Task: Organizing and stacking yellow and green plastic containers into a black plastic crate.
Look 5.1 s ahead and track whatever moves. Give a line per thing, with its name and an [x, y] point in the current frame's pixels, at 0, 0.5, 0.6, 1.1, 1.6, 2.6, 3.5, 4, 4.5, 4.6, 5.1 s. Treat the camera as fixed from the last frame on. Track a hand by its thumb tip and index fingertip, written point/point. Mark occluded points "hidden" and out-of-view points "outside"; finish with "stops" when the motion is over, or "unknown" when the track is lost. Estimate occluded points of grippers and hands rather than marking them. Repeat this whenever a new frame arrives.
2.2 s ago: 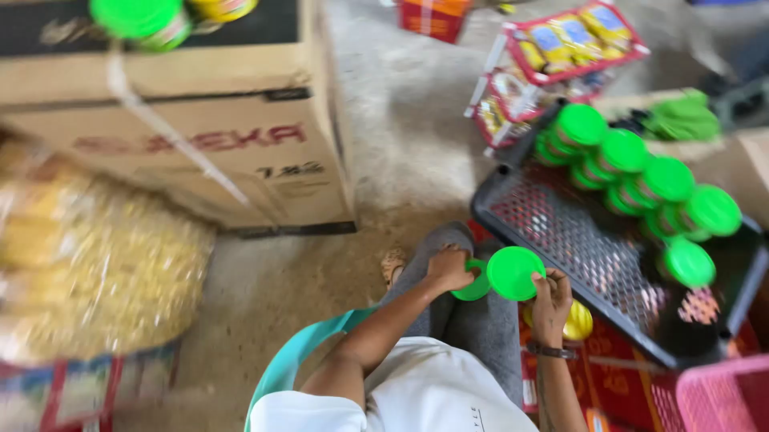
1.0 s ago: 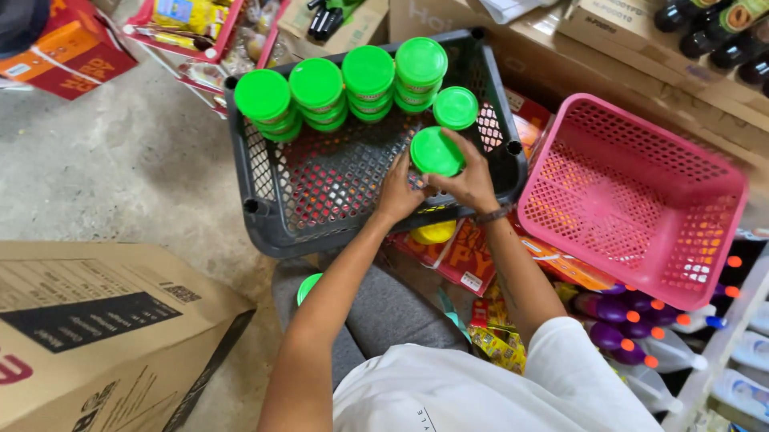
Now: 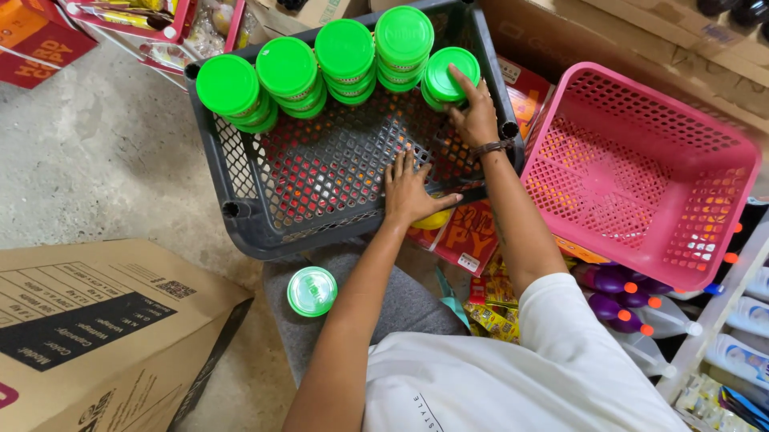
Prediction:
green plastic tub: [452, 77] [445, 70] [444, 68] [439, 68] [434, 69] [446, 75] [474, 95] stops
green plastic tub: [311, 292] [311, 292] [311, 292] [311, 292] [311, 292] [311, 292] [308, 294] [316, 277] [446, 166] [467, 144] [493, 61]
left hand: [458, 199]/[427, 164] [455, 192]/[422, 165] [457, 191]/[422, 163] [449, 182]/[420, 163] [447, 184]/[422, 163] [405, 211]/[401, 199] [314, 297]/[286, 283] [289, 260]/[288, 249] [412, 163]/[410, 142] [428, 152]/[426, 125] [442, 125]/[441, 79]
right hand: [449, 109]/[452, 65] [429, 88]/[454, 68] [433, 90]/[449, 70] [446, 96]/[445, 92] [461, 93]/[461, 86] [428, 123]/[415, 89] [332, 306]/[306, 273] [330, 309]/[325, 263] [453, 173]/[453, 150] [464, 157]/[472, 133] [473, 96]/[494, 61]

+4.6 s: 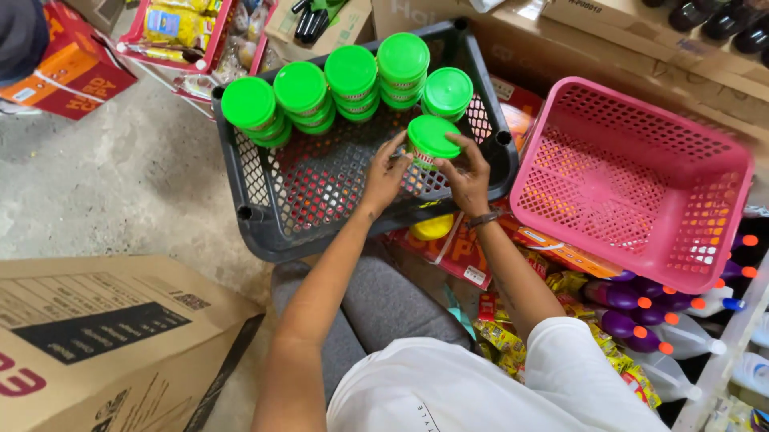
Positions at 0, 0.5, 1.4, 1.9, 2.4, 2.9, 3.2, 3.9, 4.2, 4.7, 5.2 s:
green plastic tub: [433, 142] [449, 72] [448, 81] stops
yellow plastic tub: hidden hidden hidden outside outside outside outside [103, 292] [289, 231] [314, 211] [295, 201]
yellow plastic tub: hidden hidden hidden outside outside outside outside [165, 293] [311, 243] [326, 226] [306, 218]
left hand: [409, 155]/[406, 132] [426, 135]/[424, 93] [328, 229]/[325, 199] [203, 258]/[189, 236] outside outside outside [186, 273]/[65, 280] [328, 226]/[265, 213] [343, 219]/[291, 201] [321, 209]/[277, 192]
right hand: [438, 158]/[446, 136] [447, 105]/[463, 72] [449, 119]/[488, 70] [305, 152]/[300, 137] [63, 288]/[41, 280] outside outside [198, 272]/[178, 232] [335, 230]/[325, 201] [347, 209]/[348, 196] [325, 184]/[332, 183]

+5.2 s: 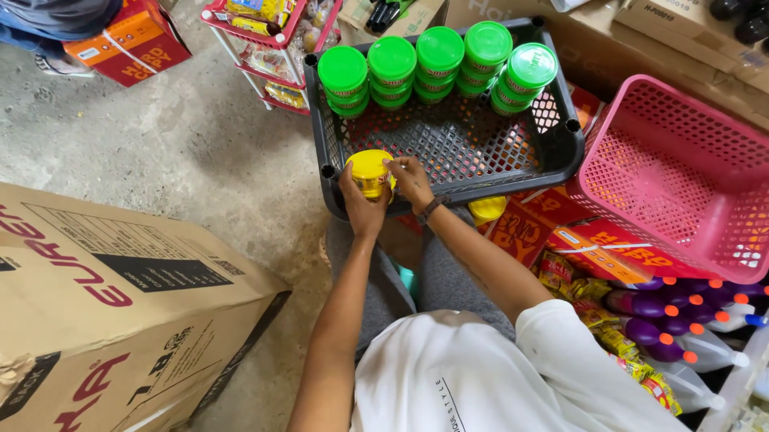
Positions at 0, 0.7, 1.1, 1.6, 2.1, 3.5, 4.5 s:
yellow plastic tub: [370, 169] [424, 139] [477, 119] [479, 112] [492, 116] stops
yellow plastic tub: [371, 190] [378, 184] [377, 184] [375, 182] [416, 149] [486, 100] [502, 99]
left hand: [387, 183]/[349, 161] [387, 183]/[367, 170] [387, 185]/[368, 175] [389, 183]/[353, 165] [434, 158]/[388, 126] [466, 139]/[485, 109] outside
right hand: [388, 162]/[392, 163] [439, 149]/[431, 153] [486, 133]/[485, 135] [483, 133]/[494, 125] [487, 135]/[489, 130] [491, 132]/[500, 115] [104, 231]/[84, 220]

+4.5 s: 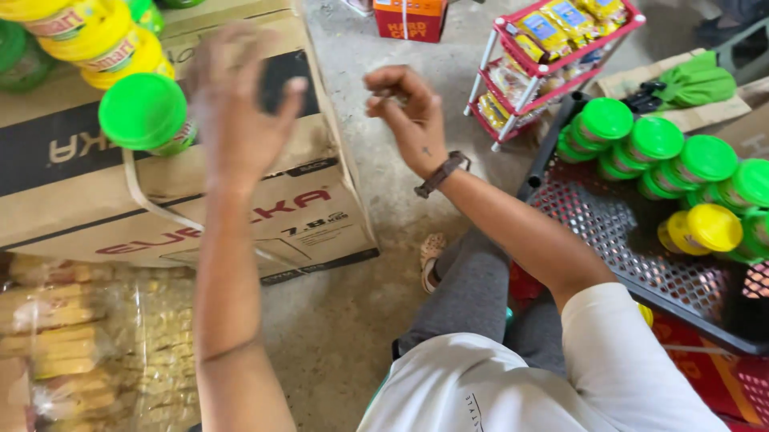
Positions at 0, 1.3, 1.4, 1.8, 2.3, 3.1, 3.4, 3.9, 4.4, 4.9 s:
green plastic tub: [149, 115] [532, 149] [576, 177] [658, 250] [579, 226] [525, 180] [527, 173] [526, 168] [557, 175] [557, 175]
left hand: [297, 94]/[271, 39] [537, 188]/[522, 104] [579, 214]/[571, 132] [637, 275]/[666, 225] [575, 244]/[580, 208] [502, 201]/[506, 203] [513, 189]/[521, 185] [503, 179]/[504, 174] [520, 169]/[528, 169] [270, 99]/[235, 70]
right hand: [378, 98]/[378, 83] [559, 159]/[533, 146] [595, 185]/[574, 172] [653, 260]/[662, 242] [568, 235]/[580, 225] [535, 228]/[557, 197] [541, 223]/[556, 202] [546, 221]/[556, 206] [543, 215]/[546, 200] [440, 138]/[444, 116]

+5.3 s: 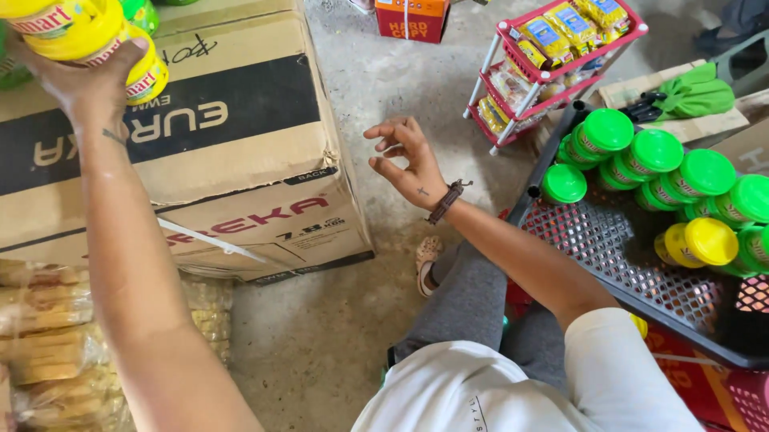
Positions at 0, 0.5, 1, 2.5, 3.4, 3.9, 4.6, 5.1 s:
green plastic tub: hidden hidden hidden [559, 288] [579, 283] [552, 258] [562, 198] [542, 169]
yellow plastic tub: [48, 12] [80, 22] [206, 24] [541, 312] hidden hidden [538, 262] [534, 266]
stack of yellow plastic tubs: [106, 54] [140, 65] [240, 95] [540, 322] [516, 269] [518, 275] [520, 283] hidden
left hand: [131, 62]/[21, 20] [162, 79]/[50, 33] [286, 99]/[203, 31] [546, 327]/[547, 288] [586, 317]/[591, 260] [550, 288]/[545, 226] [543, 264]/[527, 206] [537, 267]/[543, 242]
right hand: [374, 161]/[372, 136] [349, 148]/[343, 124] [248, 105]/outside [532, 318]/[577, 285] [521, 309]/[546, 278] [530, 286]/[585, 246] [551, 221]/[575, 194] [532, 195]/[553, 167]

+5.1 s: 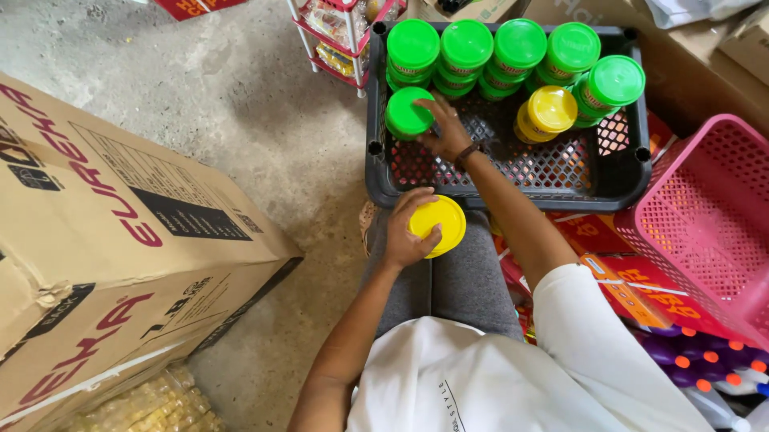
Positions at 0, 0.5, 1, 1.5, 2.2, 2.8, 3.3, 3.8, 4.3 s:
yellow plastic tub: [436, 226] [432, 223] [432, 226] [433, 226] [467, 226] [494, 208] [543, 128] [555, 115] [555, 112]
left hand: [439, 225]/[434, 198] [435, 223]/[429, 198] [435, 225]/[428, 201] [436, 225]/[429, 201] [444, 227]/[442, 211] [490, 229]/[485, 189] [516, 147]/[520, 117] [521, 136]/[529, 100] [517, 138]/[530, 99]
right hand: [416, 142]/[420, 105] [408, 133]/[406, 108] [417, 135]/[407, 123] [424, 133]/[419, 121] [473, 215]/[477, 199] [512, 204]/[503, 199] [562, 150]/[567, 136] [577, 135]/[576, 119] [576, 136]/[579, 114]

